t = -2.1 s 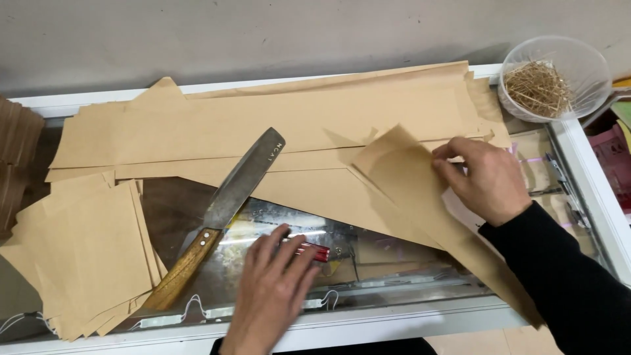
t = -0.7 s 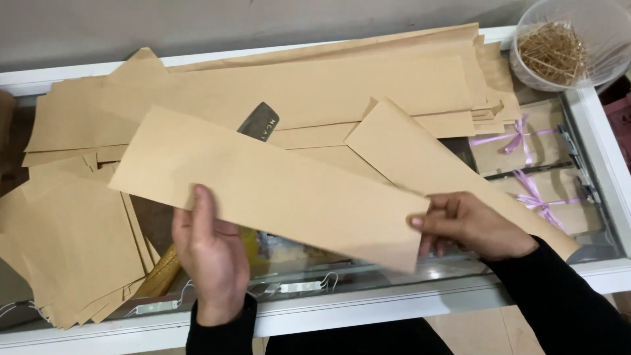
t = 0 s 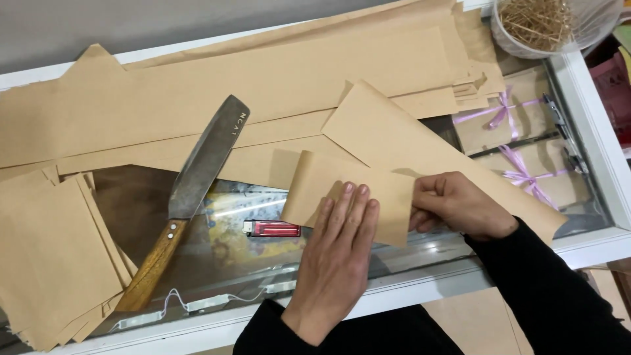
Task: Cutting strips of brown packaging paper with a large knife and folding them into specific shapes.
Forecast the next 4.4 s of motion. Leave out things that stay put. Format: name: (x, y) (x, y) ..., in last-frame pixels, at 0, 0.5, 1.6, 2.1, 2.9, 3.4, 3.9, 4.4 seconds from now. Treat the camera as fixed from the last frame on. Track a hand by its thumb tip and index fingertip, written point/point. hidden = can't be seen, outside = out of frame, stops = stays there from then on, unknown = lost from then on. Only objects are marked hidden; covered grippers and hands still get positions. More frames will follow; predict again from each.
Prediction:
brown paper strip: (350, 197) (349, 198) (350, 196) (350, 196) (370, 201) stops
red lighter: (272, 229) (272, 229) (272, 229) (272, 229) (272, 229) (272, 229) (270, 230) (291, 197)
left hand: (355, 239)/(376, 200) (390, 246)/(373, 197) (315, 214)/(307, 173) (314, 212)/(308, 172) (342, 222)/(329, 184) (330, 217)/(315, 179) (271, 242)/(260, 222) (305, 202)/(309, 183)
right hand: (405, 197)/(402, 209) (399, 186)/(407, 207) (403, 193)/(413, 214) (401, 192)/(412, 214) (412, 175)/(430, 171) (338, 210)/(327, 186) (330, 220)/(322, 194) (322, 220)/(317, 191)

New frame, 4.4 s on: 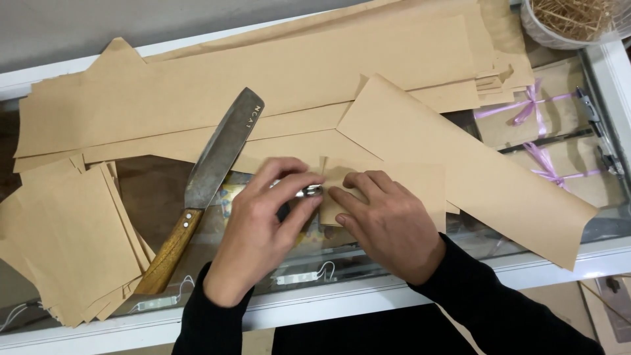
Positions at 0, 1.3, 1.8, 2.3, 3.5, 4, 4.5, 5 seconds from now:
red lighter: (304, 193) (320, 160) (317, 168) (319, 199) (317, 162) (317, 180) (275, 217) (290, 215)
left hand: (318, 199)/(322, 179) (319, 164)/(323, 155) (318, 173)/(322, 164) (317, 208)/(322, 199) (315, 167)/(320, 160) (315, 185)/(321, 174) (279, 227)/(274, 191) (282, 228)/(266, 191)
right hand: (335, 217)/(331, 187) (335, 217)/(329, 189) (334, 216)/(330, 189) (336, 213)/(331, 188) (337, 215)/(329, 190) (338, 214)/(328, 189) (358, 207)/(357, 175) (386, 207)/(399, 159)

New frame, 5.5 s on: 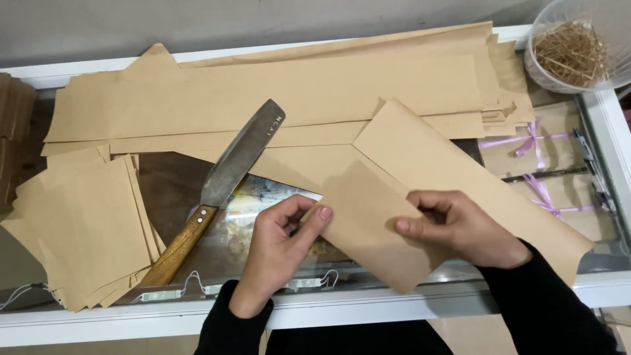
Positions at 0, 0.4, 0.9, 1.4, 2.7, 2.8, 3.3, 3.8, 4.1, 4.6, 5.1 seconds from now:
brown paper strip: (382, 223) (399, 212) (430, 194) (448, 190) stops
large knife with wooden handle: (214, 195) (214, 195) (220, 193) (258, 200) (300, 219) stops
left hand: (327, 212)/(329, 220) (290, 204)/(280, 188) (215, 227)/(188, 205) (248, 238)/(227, 211) (271, 254)/(256, 225) stops
right hand: (396, 223)/(414, 234) (394, 225)/(417, 240) (431, 203)/(420, 210) (450, 197)/(437, 205) (458, 196)/(440, 200) (458, 196)/(439, 199) (461, 193)/(441, 196) (462, 193)/(442, 193) stops

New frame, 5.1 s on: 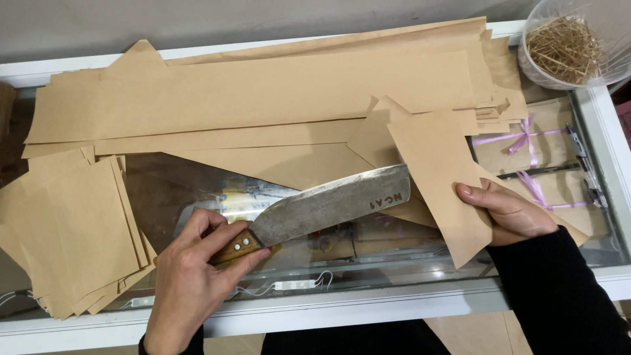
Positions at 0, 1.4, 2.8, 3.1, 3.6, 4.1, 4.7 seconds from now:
large knife with wooden handle: (292, 219) (292, 220) (292, 222) (292, 222) (275, 213) stops
left hand: (266, 255)/(249, 226) (266, 257)/(249, 226) (266, 259)/(251, 225) (267, 258)/(251, 227) (260, 246)/(241, 220) (253, 248)/(230, 219) (257, 249)/(235, 218)
right hand: (458, 189)/(434, 185) (459, 190)/(432, 180) (458, 193)/(436, 178) (458, 191)/(436, 181) (451, 194)/(435, 185) (451, 198)/(434, 192) (449, 201)/(434, 200)

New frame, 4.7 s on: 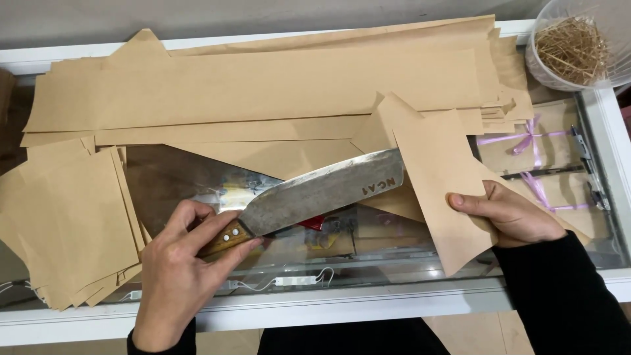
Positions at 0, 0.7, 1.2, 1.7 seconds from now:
brown paper strip: (446, 189) (401, 203) (411, 206) (409, 208)
large knife with wooden handle: (282, 208) (329, 186) (329, 191) (330, 195)
left hand: (258, 245)/(237, 214) (312, 217)/(290, 192) (308, 222)/(288, 188) (311, 224)/(291, 190)
right hand: (451, 201)/(436, 200) (404, 213)/(422, 229) (415, 214)/(439, 230) (414, 220)/(439, 230)

